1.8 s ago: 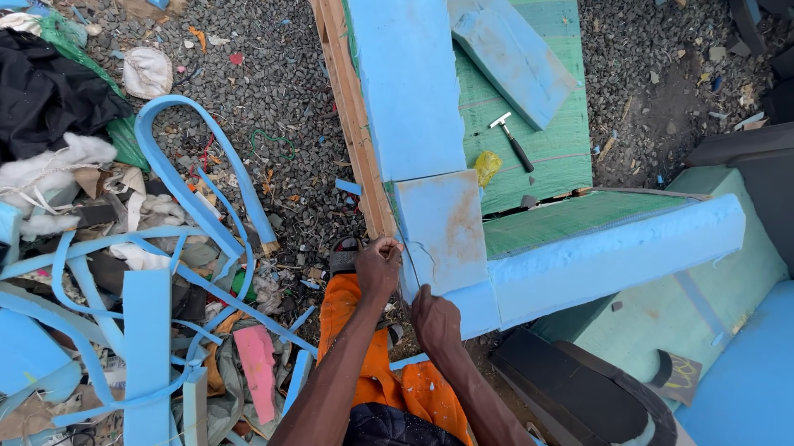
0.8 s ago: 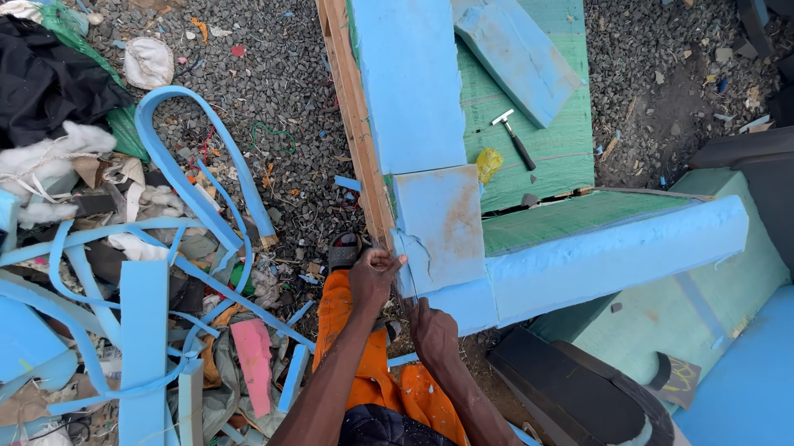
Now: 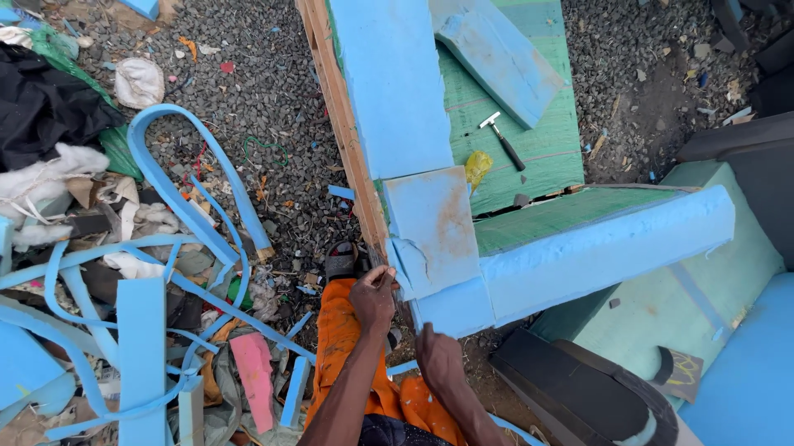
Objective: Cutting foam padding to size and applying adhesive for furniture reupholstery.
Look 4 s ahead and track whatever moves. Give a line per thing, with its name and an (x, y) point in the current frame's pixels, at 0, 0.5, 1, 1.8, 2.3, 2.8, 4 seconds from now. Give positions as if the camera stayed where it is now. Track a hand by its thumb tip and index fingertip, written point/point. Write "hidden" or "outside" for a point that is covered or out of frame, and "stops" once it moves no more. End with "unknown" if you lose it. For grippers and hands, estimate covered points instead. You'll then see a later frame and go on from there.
long metal cutting blade: (408, 285) (419, 302) (425, 336) (445, 184) (466, 163) (450, 138) (458, 57)
short blue foam offcut: (398, 268) (398, 265) (350, 250) (296, 241) stops
left hand: (392, 272)/(385, 263) (391, 266)/(384, 258) (348, 252)/(343, 250) (413, 248)/(410, 259) (448, 204)/(426, 171) (440, 206)/(422, 176) (422, 118)/(392, 80)
right hand: (415, 337)/(425, 338) (427, 340)/(430, 351) (446, 381)/(449, 379) (444, 237)/(440, 254) (465, 221)/(459, 227) (454, 162)/(447, 172) (459, 127)/(450, 143)

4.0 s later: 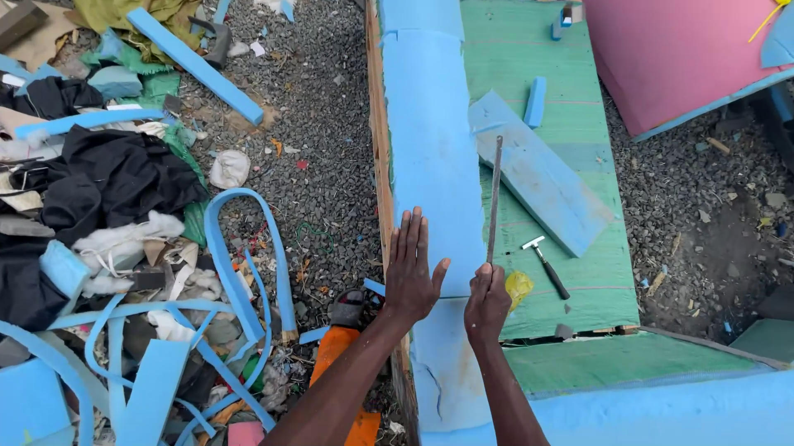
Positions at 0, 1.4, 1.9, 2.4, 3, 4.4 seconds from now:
long metal cutting blade: (494, 202) outside (392, 34) (406, 102) (408, 128) (425, 257)
long thin blue foam strip: hidden (400, 147) (394, 129) (394, 98) (388, 93) (355, 129)
left hand: (449, 256)/(425, 219) (394, 46)/(392, 49) (389, 42)/(389, 47) (381, 43)/(381, 46) (361, 48)/(362, 51) (311, 55)/(311, 60)
right hand: (489, 265)/(479, 278) (404, 39)/(412, 59) (410, 76)/(419, 94) (414, 136)/(421, 154) (418, 157)/(425, 174) (435, 302)/(440, 312)

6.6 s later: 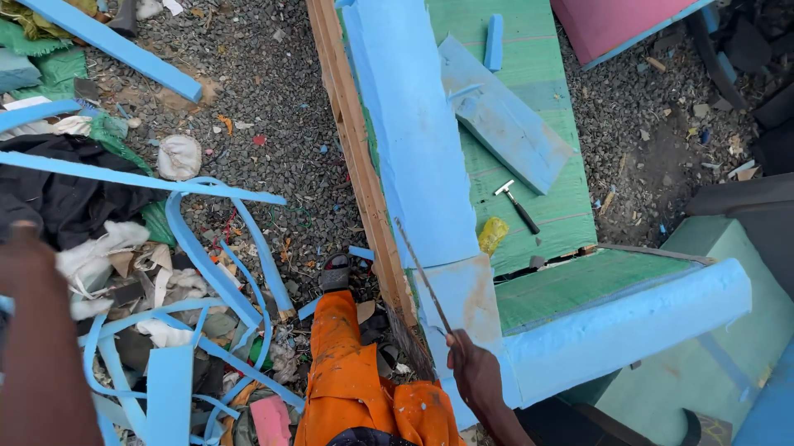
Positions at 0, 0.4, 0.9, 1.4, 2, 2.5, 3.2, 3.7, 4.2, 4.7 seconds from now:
long metal cutting blade: (423, 278) (408, 248) (434, 314) (441, 335) (413, 299) (422, 322) (453, 374) (462, 391) (458, 392) (468, 293)
long thin blue foam strip: (139, 181) (197, 196) stops
small blue foam sliver: hidden (420, 285) (421, 294) (412, 301) (348, 254) (339, 222) stops
small blue foam sliver: hidden hidden hidden hidden (426, 339) (429, 346) (427, 345) (426, 348) (420, 348) (317, 310)
left hand: (35, 225)/(39, 220) (420, 279)/(412, 278) (404, 277)/(408, 275) (390, 279)/(390, 282) (417, 323)/(410, 317) (420, 325)/(415, 319) (413, 323)/(412, 318) (408, 325)/(405, 318) (399, 328)/(396, 319) (421, 338)/(412, 345)
right hand: (450, 338)/(448, 351) (433, 293)/(436, 311) (457, 371)/(460, 383) (459, 382)/(463, 385) (440, 348)/(448, 349) (450, 373)/(455, 369) (477, 418)/(483, 424) (487, 441)/outside (481, 432)/(485, 437) (477, 359)/(471, 368)

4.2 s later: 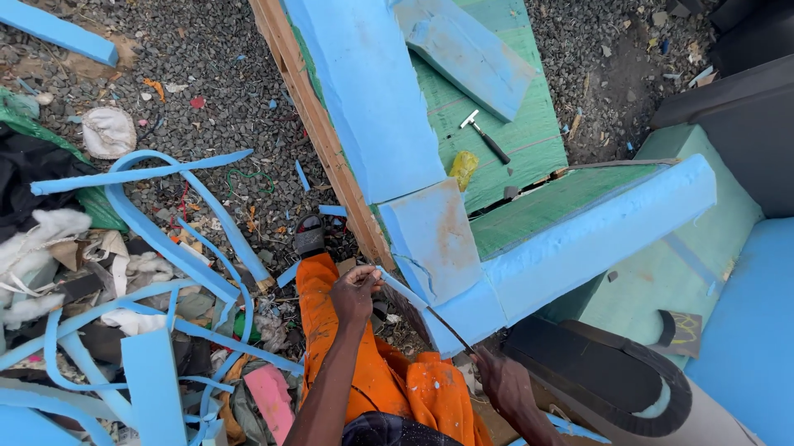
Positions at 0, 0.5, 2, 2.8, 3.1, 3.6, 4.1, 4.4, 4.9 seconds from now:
long metal cutting blade: (447, 326) (442, 223) (500, 170) (513, 271) (496, 279) (484, 284) (468, 305) (471, 286) (447, 280)
small blue foam sliver: (402, 289) (289, 266) hidden hidden hidden hidden hidden hidden hidden
stained pale blue foam strip: hidden hidden hidden (488, 202) (480, 256) (480, 280) (485, 277) (479, 274) (483, 265)
left hand: (377, 272)/(374, 264) (402, 279)/(394, 287) (456, 199)/(454, 163) (450, 149)/(453, 148) (467, 253)/(466, 255) (471, 285)/(470, 283) (474, 279)/(471, 272) (471, 282)/(469, 276) (480, 277)/(478, 271)
right hand: (473, 358)/(478, 363) (459, 287)/(454, 297) (476, 218)/(460, 231) (487, 302)/(469, 306) (487, 319)/(469, 324) (483, 321)/(473, 326) (460, 350)/(441, 360) (464, 312)/(435, 315) (426, 315)/(400, 316)

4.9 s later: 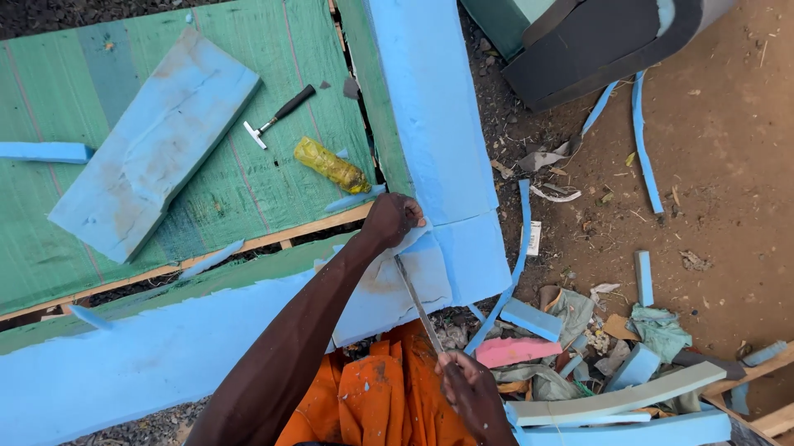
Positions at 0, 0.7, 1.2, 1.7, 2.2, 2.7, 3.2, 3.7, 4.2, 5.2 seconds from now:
long metal cutting blade: (416, 301) (380, 261) (360, 264) (302, 312) (302, 306) (286, 317) (330, 262) (298, 298) (262, 324) (234, 305)
stained pale blue foam strip: (411, 238) (401, 244) (395, 241) (375, 239) (359, 223) (416, 230) hidden hidden hidden hidden
ragged blue foam strip: hidden hidden hidden hidden hidden hidden (320, 267) (315, 275) (299, 277) (284, 280)
left hand: (427, 221)/(419, 223) (388, 229)/(390, 227) (372, 241)/(372, 241) (367, 240)/(359, 244) (352, 226)/(355, 229) (392, 245)/(399, 238) (321, 264)/(319, 264) (316, 269)/(320, 267) (287, 266)/(291, 265) (256, 280)/(255, 279)
right hand: (443, 353)/(437, 378) (388, 301)/(379, 315) (341, 318)/(329, 327) (259, 364)/(245, 377) (262, 347)/(253, 358) (251, 371)/(247, 382) (304, 318)/(300, 323) (259, 351)/(243, 359) (220, 372)/(203, 380) (186, 347)/(169, 354)

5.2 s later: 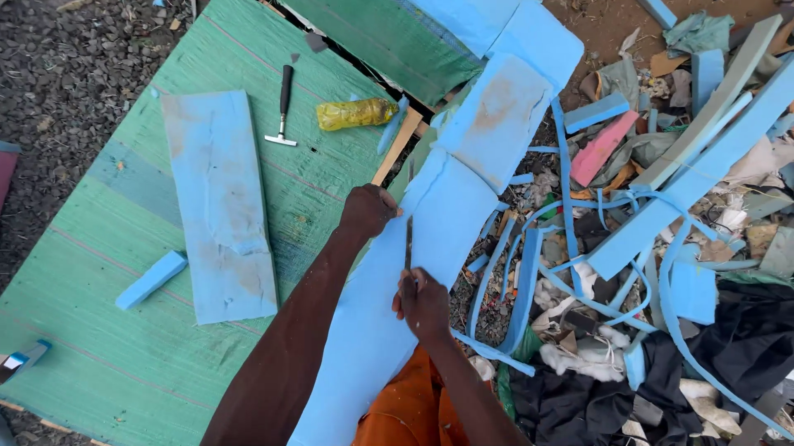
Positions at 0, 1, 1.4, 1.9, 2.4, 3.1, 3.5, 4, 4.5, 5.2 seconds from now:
long metal cutting blade: (409, 219) (377, 265) (369, 282) (350, 324) (328, 379) (319, 320) (310, 360) (280, 439) outside (253, 435)
ragged blue foam strip: (417, 192) (380, 196) (361, 193) (370, 216) (385, 238) (372, 247) (327, 286) (291, 305) (226, 319) (180, 367)
left hand: (397, 211)/(396, 210) (368, 203)/(371, 206) (357, 194)/(354, 198) (298, 271)/(312, 275) (327, 299)/(332, 295) (342, 325)/(330, 325) (324, 318)/(315, 319) (280, 312)/(282, 319) (211, 319)/(214, 314) (247, 413)/(249, 412)
right hand: (406, 274)/(398, 290) (377, 290)/(371, 307) (365, 316)/(364, 334) (345, 363)/(348, 381) (326, 439)/outside (324, 377)/(320, 391) (307, 396)/(306, 414) outside outside outside

